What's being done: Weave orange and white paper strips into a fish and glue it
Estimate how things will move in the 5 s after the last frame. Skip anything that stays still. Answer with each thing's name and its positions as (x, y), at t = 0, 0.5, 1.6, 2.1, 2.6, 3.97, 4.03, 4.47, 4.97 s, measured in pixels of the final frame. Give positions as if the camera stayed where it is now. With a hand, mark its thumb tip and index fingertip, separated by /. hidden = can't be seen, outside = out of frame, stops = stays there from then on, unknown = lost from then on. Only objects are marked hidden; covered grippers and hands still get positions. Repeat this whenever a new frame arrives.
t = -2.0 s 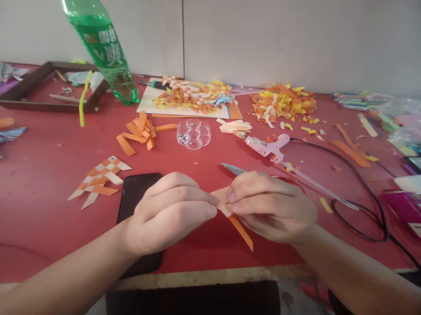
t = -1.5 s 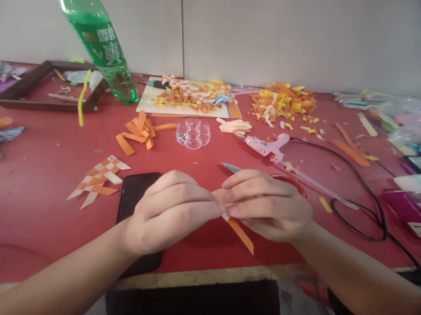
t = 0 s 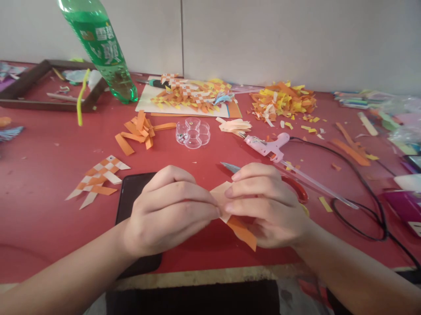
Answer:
woven white and orange paper piece: (223, 206) (224, 207) (222, 218) (221, 218) (227, 184) (211, 195) (209, 200) (208, 195) (209, 188)
orange paper strip: (165, 126) (165, 126) (165, 126) (165, 126) (165, 126) (165, 126) (165, 126) (155, 125) (156, 109)
left hand: (214, 208)/(218, 214) (222, 220)/(225, 203) (215, 202)/(213, 213) (214, 198)/(210, 212) (203, 170)/(203, 162) (203, 184)/(193, 178) (200, 188)/(195, 185) (198, 185)/(206, 185) (202, 190)/(205, 179)
right hand: (230, 214)/(228, 211) (229, 198)/(231, 203) (219, 197)/(221, 203) (219, 198)/(221, 205) (234, 167)/(232, 170) (225, 171)/(223, 160) (225, 164)/(220, 157) (169, 126)/(165, 129) (174, 108)/(165, 108)

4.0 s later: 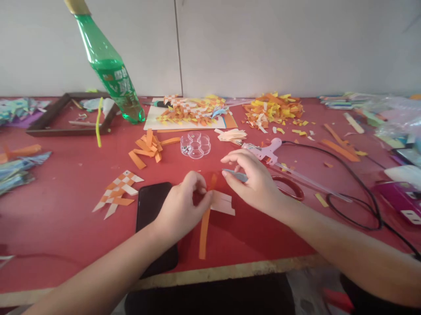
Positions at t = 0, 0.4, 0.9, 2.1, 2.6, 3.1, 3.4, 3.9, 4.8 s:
woven white and orange paper piece: (215, 202) (214, 198) (214, 192) (213, 194) stops
orange paper strip: (171, 140) (165, 141) (166, 129) (243, 220) stops
left hand: (207, 193)/(202, 190) (205, 190)/(212, 190) (208, 195)/(211, 185) (208, 202)/(210, 207) (208, 203)/(211, 206) (211, 207)/(213, 207) (209, 206)/(211, 210) stops
right hand: (226, 170)/(222, 164) (175, 140)/(171, 143) (180, 126)/(171, 126) (231, 189)/(233, 190) (227, 186)/(223, 188) (221, 188)/(228, 191) (224, 193)/(222, 193) (227, 198)/(217, 195) (227, 193)/(217, 190)

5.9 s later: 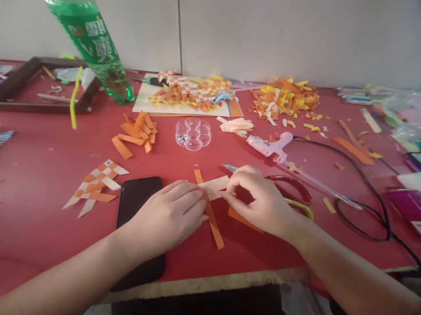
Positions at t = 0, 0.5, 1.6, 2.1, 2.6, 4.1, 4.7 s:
orange paper strip: (242, 220) (242, 220) (242, 220) hidden hidden (231, 215) (224, 187)
left hand: (205, 212)/(206, 204) (206, 214)/(207, 204) (206, 213)/(206, 206) (201, 210)/(206, 187) (200, 208)/(205, 203) (202, 210)/(207, 205) (203, 209)/(210, 203)
right hand: (229, 190)/(232, 194) (227, 188)/(227, 189) (230, 190)/(223, 195) (218, 201)/(209, 199) (219, 207)/(209, 206) (234, 224)/(245, 223) (229, 199)/(231, 201)

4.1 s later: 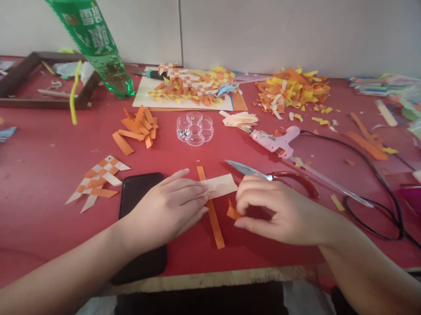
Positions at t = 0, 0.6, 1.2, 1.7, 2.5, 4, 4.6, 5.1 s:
orange paper strip: (234, 212) (227, 182) (216, 198) (213, 193) (218, 212) (216, 211) (217, 216) (217, 211)
left hand: (204, 207)/(209, 202) (205, 206)/(212, 199) (199, 205)/(207, 201) (207, 207)/(206, 203) (203, 207)/(209, 199) (199, 195)/(201, 197) (205, 208)/(211, 200) (208, 214)/(206, 201)
right hand: (236, 221)/(248, 220) (232, 196)/(234, 197) (224, 218)/(225, 225) (233, 217)/(217, 209) (217, 203)/(212, 200) (218, 196)/(208, 191) stops

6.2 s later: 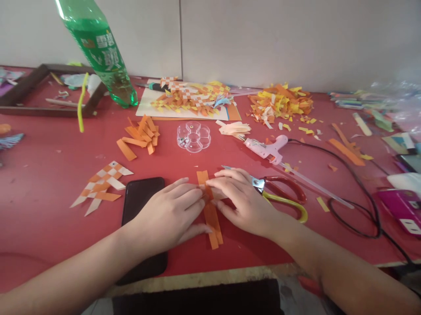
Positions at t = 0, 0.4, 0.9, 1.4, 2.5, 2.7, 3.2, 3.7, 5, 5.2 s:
pink hot glue gun: (267, 150) (267, 150) (266, 151) hidden (238, 170) (238, 169) (237, 169) (238, 170) (257, 157) (267, 156)
left hand: (212, 229)/(202, 207) (209, 227)/(206, 203) (211, 233)/(207, 202) (211, 225)/(206, 201) stops
right hand: (216, 198)/(206, 186) (224, 191)/(216, 178) (278, 147)/(261, 144) unknown

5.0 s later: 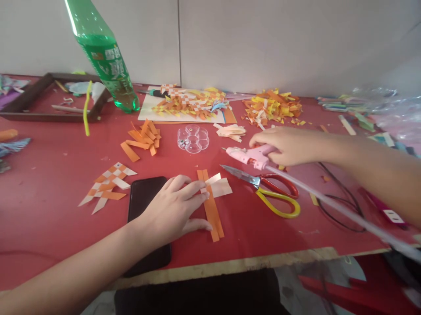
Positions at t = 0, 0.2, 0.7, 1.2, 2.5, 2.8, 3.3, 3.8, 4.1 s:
pink hot glue gun: (253, 157) (262, 155) (263, 150) stops
right hand: (270, 154)/(254, 153) (280, 148)/(260, 147) (234, 171)/(225, 169) (214, 186)/(214, 180) (217, 190)/(213, 188) (217, 193)/(211, 187) (217, 192)/(210, 185) (218, 192)/(207, 180) (218, 192)/(207, 180)

